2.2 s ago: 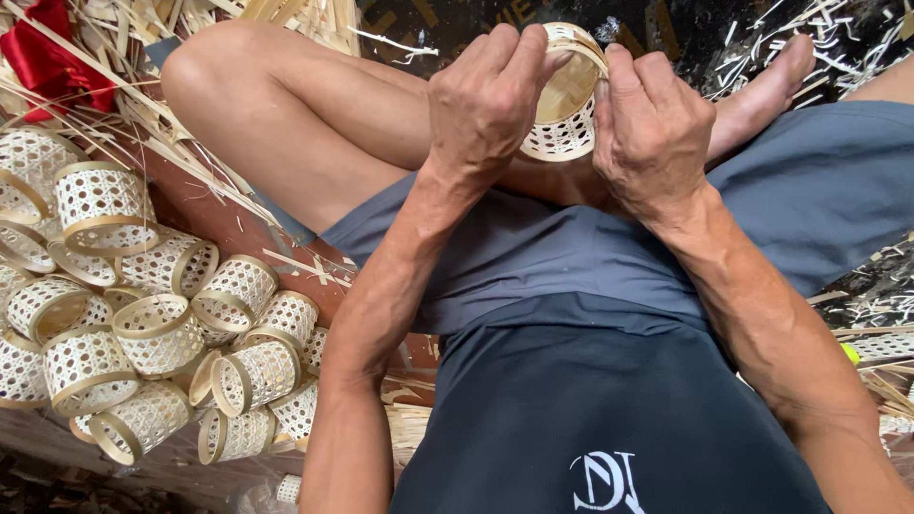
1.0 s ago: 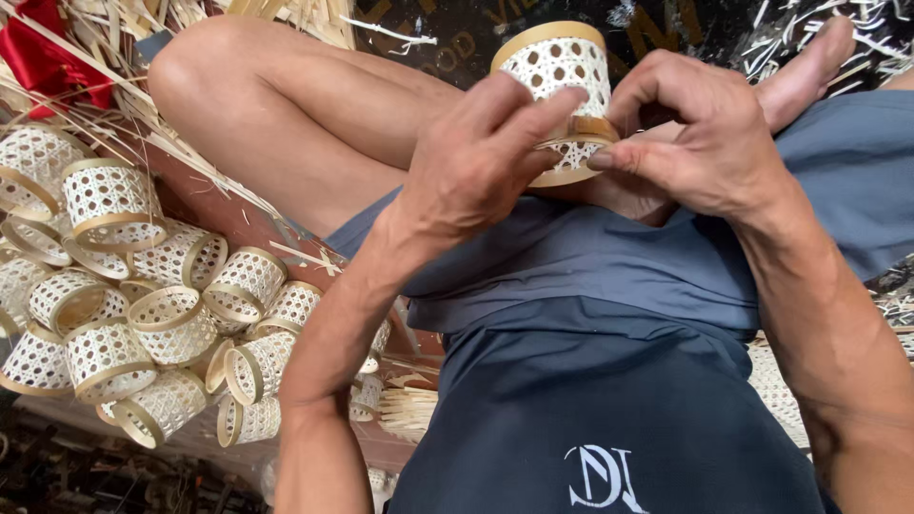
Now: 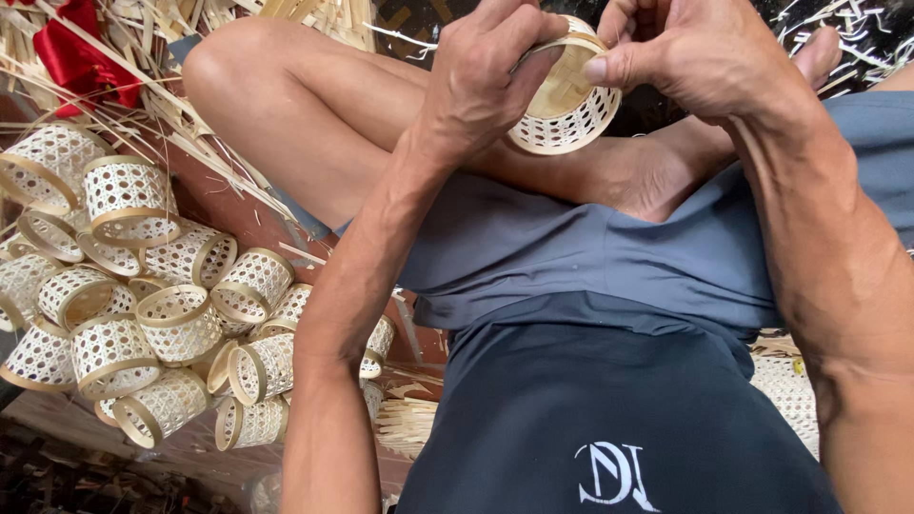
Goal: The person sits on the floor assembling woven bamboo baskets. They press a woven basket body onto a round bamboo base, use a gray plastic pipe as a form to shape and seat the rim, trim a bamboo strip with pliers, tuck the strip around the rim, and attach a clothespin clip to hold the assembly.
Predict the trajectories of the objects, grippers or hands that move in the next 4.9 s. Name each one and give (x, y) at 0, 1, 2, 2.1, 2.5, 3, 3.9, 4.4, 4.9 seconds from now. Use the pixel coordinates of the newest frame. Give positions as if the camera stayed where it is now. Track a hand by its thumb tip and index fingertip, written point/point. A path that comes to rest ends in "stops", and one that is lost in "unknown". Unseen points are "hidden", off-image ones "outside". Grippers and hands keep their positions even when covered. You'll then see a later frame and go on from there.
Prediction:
small woven bamboo basket: (563, 84) (587, 90) (614, 107) (614, 101) (607, 107) (608, 107) (602, 96) (572, 50) (576, 62)
left hand: (558, 48)/(556, 30) (559, 47)/(557, 38) (575, 78)/(569, 67) (587, 73)/(586, 65) (602, 90)/(598, 59) (587, 147)/(571, 113) (583, 125)/(553, 104) unknown
right hand: (588, 73)/(598, 58) (612, 102)/(643, 71) (634, 131)/(667, 95) (637, 130)/(670, 84) (657, 94)/(663, 100) (656, 123)/(649, 113) (677, 94)/(666, 92) outside/(656, 2) (650, 32)/(645, 23)

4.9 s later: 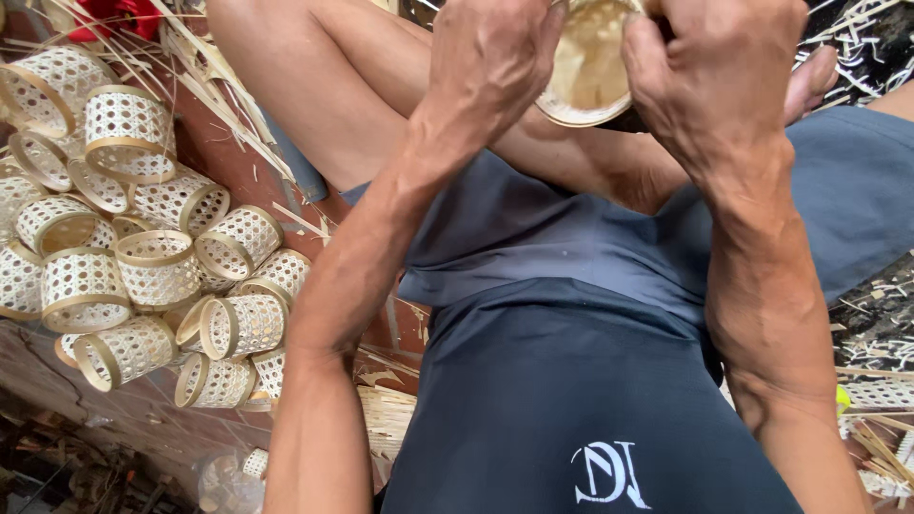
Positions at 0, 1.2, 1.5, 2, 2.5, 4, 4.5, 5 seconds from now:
small woven bamboo basket: (588, 57) (613, 200) (615, 184) (596, 177) (593, 106) (602, 62) stops
left hand: outside (604, 213)/(621, 178) (582, 208)/(585, 172) (565, 176)/(563, 164) (556, 122)/(552, 81) outside outside outside
right hand: (661, 38)/(657, 28) (641, 198)/(678, 182) (624, 200)/(663, 170) (616, 193)/(645, 164) (629, 109)/(652, 97) outside unknown

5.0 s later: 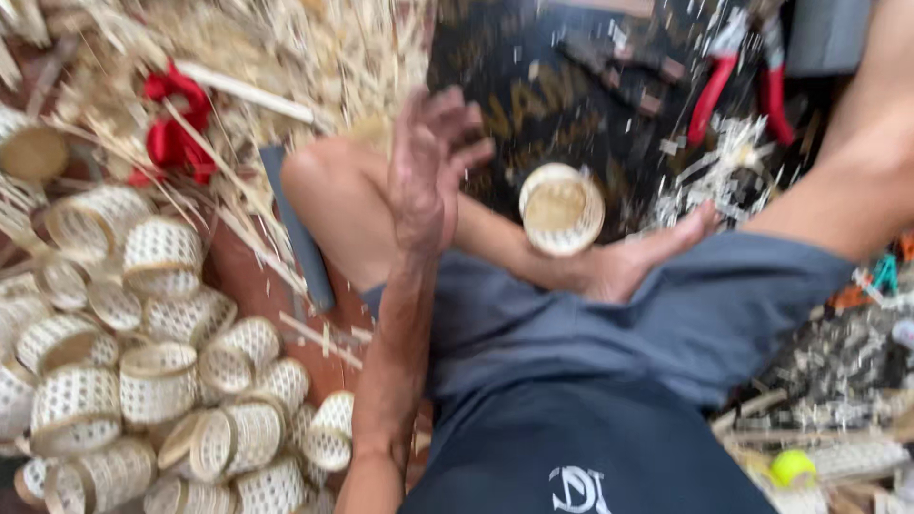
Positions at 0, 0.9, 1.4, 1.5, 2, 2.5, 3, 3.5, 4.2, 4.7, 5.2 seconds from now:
small woven bamboo basket: (560, 208) (560, 208) (570, 230) (574, 235) (576, 239) (577, 243) (575, 242) (575, 245) (581, 244) (581, 246) (592, 243)
thin bamboo strip: hidden (598, 278) (657, 254) (669, 260) (743, 335) (713, 355) (680, 307) (687, 311) (696, 318) (677, 311) (620, 208)
left hand: (423, 149)/(427, 97) (564, 262)/(561, 252) (552, 226)/(546, 200) (556, 234)/(548, 206) (556, 220)/(555, 215) (556, 223)/(553, 226) (565, 215)/(562, 214) (567, 221)/(556, 217) (559, 237)/(550, 229) (556, 236)/(552, 231) (565, 228)/(560, 226)
right hand: (783, 7)/(771, 0) (645, 291)/(628, 274) (607, 216)/(597, 199) (600, 212)/(593, 200) (600, 226)/(585, 208) (589, 219)/(598, 221) (596, 219)/(591, 213) (587, 214)/(583, 217) (573, 221)/(569, 219) (586, 221)/(581, 214) (616, 202)/(608, 200)

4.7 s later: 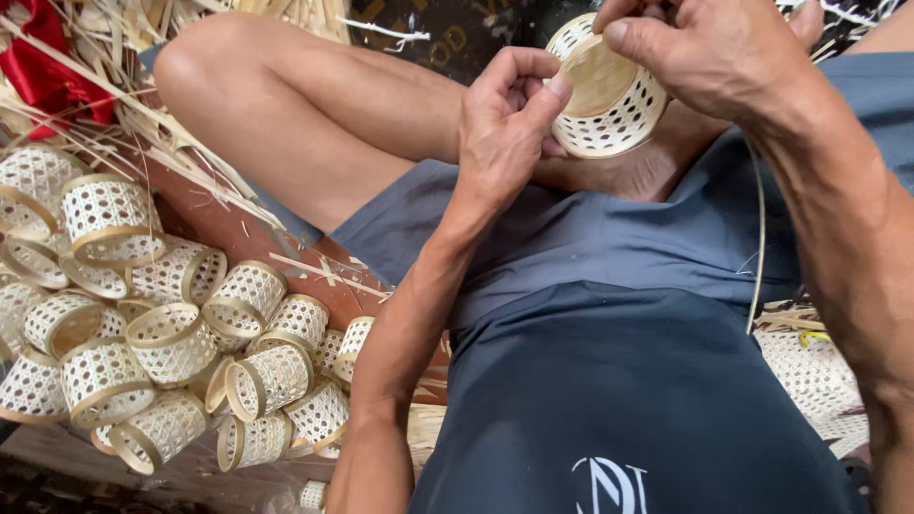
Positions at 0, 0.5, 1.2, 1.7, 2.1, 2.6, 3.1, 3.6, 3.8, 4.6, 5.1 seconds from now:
small woven bamboo basket: (606, 86) (622, 77) (633, 83) (636, 83) (635, 87) (634, 92) (621, 90) (619, 86) (612, 85) (613, 84) (621, 80)
thin bamboo strip: (754, 160) (667, 5) (656, 4) outside outside (621, 62) hidden hidden hidden (641, 24) outside
left hand: (567, 78)/(562, 70) (581, 61)/(573, 60) (592, 95)/(590, 81) (599, 95)/(598, 85) (590, 101)/(589, 91) (589, 115)/(584, 100) (604, 79)/(584, 73) (582, 84)/(568, 83) (570, 81)/(558, 81) (571, 85)/(569, 73) (583, 83)/(579, 74)
right hand: (613, 41)/(605, 32) outside (599, 73)/(599, 71) (611, 69)/(605, 58) (607, 84)/(603, 70) (635, 61)/(667, 41) (644, 63)/(651, 56) (612, 25)/(616, 24) (605, 41)/(605, 34) (583, 67)/(581, 65) (590, 66)/(590, 64)

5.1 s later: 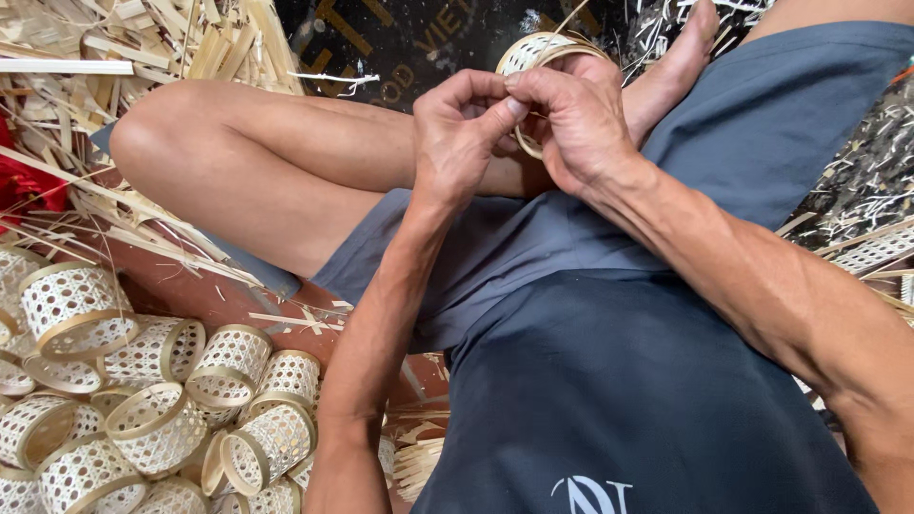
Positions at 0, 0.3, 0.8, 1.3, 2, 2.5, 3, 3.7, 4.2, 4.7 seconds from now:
small woven bamboo basket: (554, 91) (553, 92) (552, 94) (551, 98) (541, 112) (519, 98) (521, 99) (536, 99) (544, 96) (543, 94)
thin bamboo strip: (568, 19) (569, 4) (561, 16) (531, 71) hidden hidden hidden (546, 57) hidden hidden
left hand: (522, 99)/(517, 91) (516, 103)/(511, 96) (514, 112)/(510, 104) (514, 118)/(509, 110) (526, 105)/(500, 89) (504, 115)/(481, 107) (502, 72)/(489, 70) (496, 105)/(490, 91) (499, 119)/(497, 92) (497, 116)/(495, 90)
right hand: (524, 83)/(524, 81) (525, 64)/(528, 64) (516, 71)/(516, 67) (540, 67)/(558, 40) (524, 80)/(521, 60) (519, 58)/(519, 51) (508, 56)/(506, 52) (554, 41)/(556, 41) (540, 34)/(542, 27) (522, 43)/(521, 33)

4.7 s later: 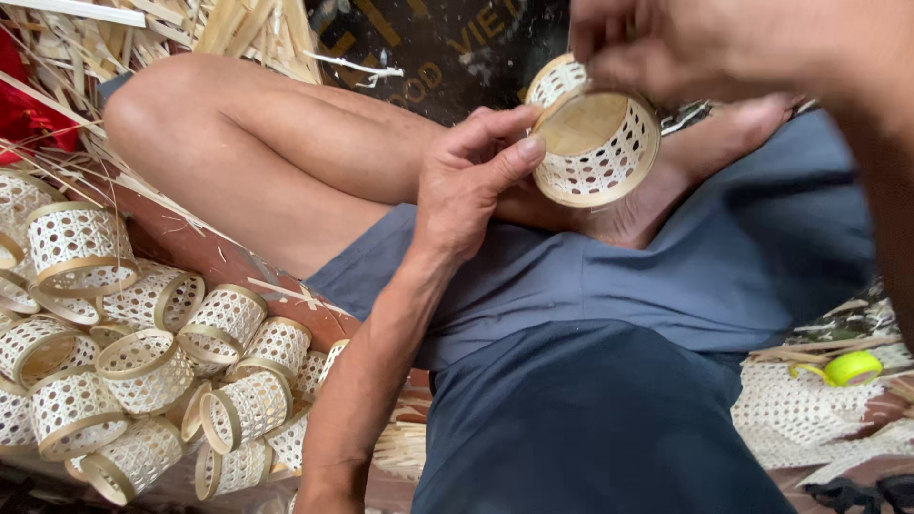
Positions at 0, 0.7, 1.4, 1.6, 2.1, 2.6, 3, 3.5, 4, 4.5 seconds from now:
thin bamboo strip: hidden (877, 44) (866, 42) (828, 113) (584, 155) (637, 17) (679, 119) (700, 112) (587, 102) hidden
left hand: (535, 145)/(540, 113) (569, 95)/(568, 83) (568, 98)/(569, 84) (570, 95)/(572, 82) (569, 98)/(569, 84) (564, 113)/(563, 102) (572, 120)/(572, 112) (573, 119)/(575, 100) (564, 118)/(570, 99) (573, 119)/(569, 95)
right hand: (580, 70)/(582, 55) (609, 71)/(615, 52) (593, 88)/(619, 74) (601, 87)/(632, 102) (589, 168)/(590, 131) (677, 35)/(682, 12) (722, 155)/(738, 115) (705, 187)/(680, 158) (602, 102)/(604, 82) (605, 97)/(618, 80)

